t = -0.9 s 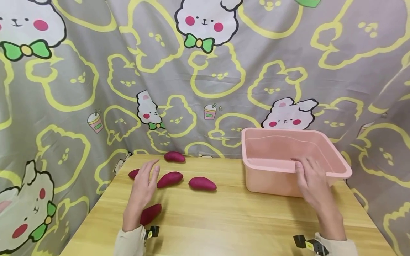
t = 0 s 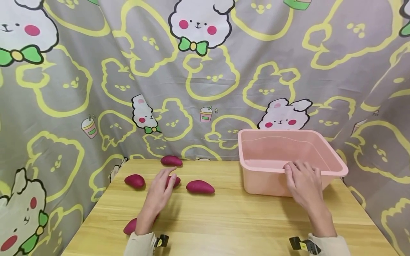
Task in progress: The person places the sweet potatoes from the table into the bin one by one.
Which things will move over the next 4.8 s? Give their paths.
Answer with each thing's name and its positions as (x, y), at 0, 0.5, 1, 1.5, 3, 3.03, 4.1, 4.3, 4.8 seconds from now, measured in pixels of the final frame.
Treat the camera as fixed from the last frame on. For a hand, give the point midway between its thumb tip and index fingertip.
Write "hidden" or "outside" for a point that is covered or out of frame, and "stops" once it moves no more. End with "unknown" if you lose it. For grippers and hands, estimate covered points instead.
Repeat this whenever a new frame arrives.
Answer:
left hand: (176, 173) (185, 175) (190, 170) (194, 168) (205, 187) (205, 187) (204, 187) (204, 187) (202, 184)

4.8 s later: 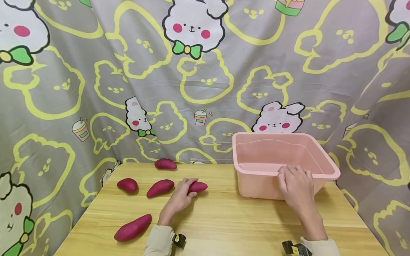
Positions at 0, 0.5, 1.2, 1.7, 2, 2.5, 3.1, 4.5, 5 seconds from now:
purple sweet potato: (196, 187) (195, 183) (194, 178) (195, 174) (195, 172) (199, 172) (202, 169) (217, 160) (224, 157)
left hand: (196, 187) (195, 183) (194, 177) (197, 174) (196, 171) (200, 171) (203, 169) (215, 161) (222, 159)

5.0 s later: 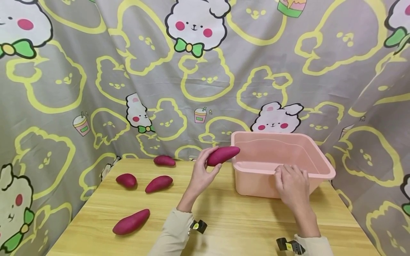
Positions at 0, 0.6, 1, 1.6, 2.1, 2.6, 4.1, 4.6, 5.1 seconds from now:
purple sweet potato: (223, 155) (231, 156) (236, 156) (240, 156) (243, 158) (249, 159) (246, 161) (248, 164) (248, 164)
left hand: (221, 156) (228, 156) (234, 156) (237, 156) (241, 155) (248, 156) (241, 161) (227, 164) (213, 163)

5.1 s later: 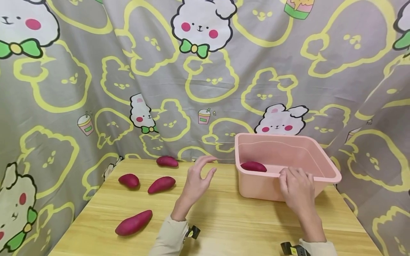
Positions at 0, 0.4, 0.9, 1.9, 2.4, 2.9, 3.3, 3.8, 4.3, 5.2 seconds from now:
left hand: (217, 165) (205, 162) (191, 161) (174, 163) (171, 169) (168, 175) (168, 179) (167, 183) (167, 184) (166, 179)

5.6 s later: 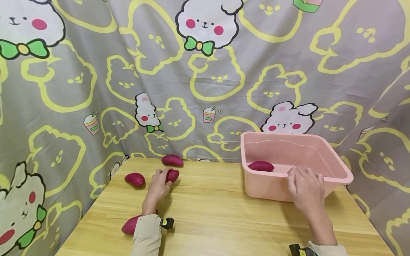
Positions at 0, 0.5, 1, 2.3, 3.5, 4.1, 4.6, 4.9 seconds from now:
purple sweet potato: (170, 177) (171, 174) (171, 171) (172, 166) (176, 163) (179, 163) (183, 163) (185, 162)
left hand: (171, 176) (171, 173) (172, 170) (173, 163) (177, 161) (181, 161) (183, 163) (185, 162)

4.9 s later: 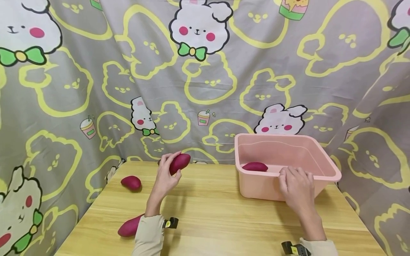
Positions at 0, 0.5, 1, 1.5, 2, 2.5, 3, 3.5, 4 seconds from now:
purple sweet potato: (179, 163) (183, 162) (188, 160) (191, 158) (199, 157) (205, 156) (211, 156) (216, 154) (223, 153)
left hand: (180, 163) (183, 161) (188, 159) (191, 158) (198, 158) (205, 157) (210, 157) (214, 155) (221, 154)

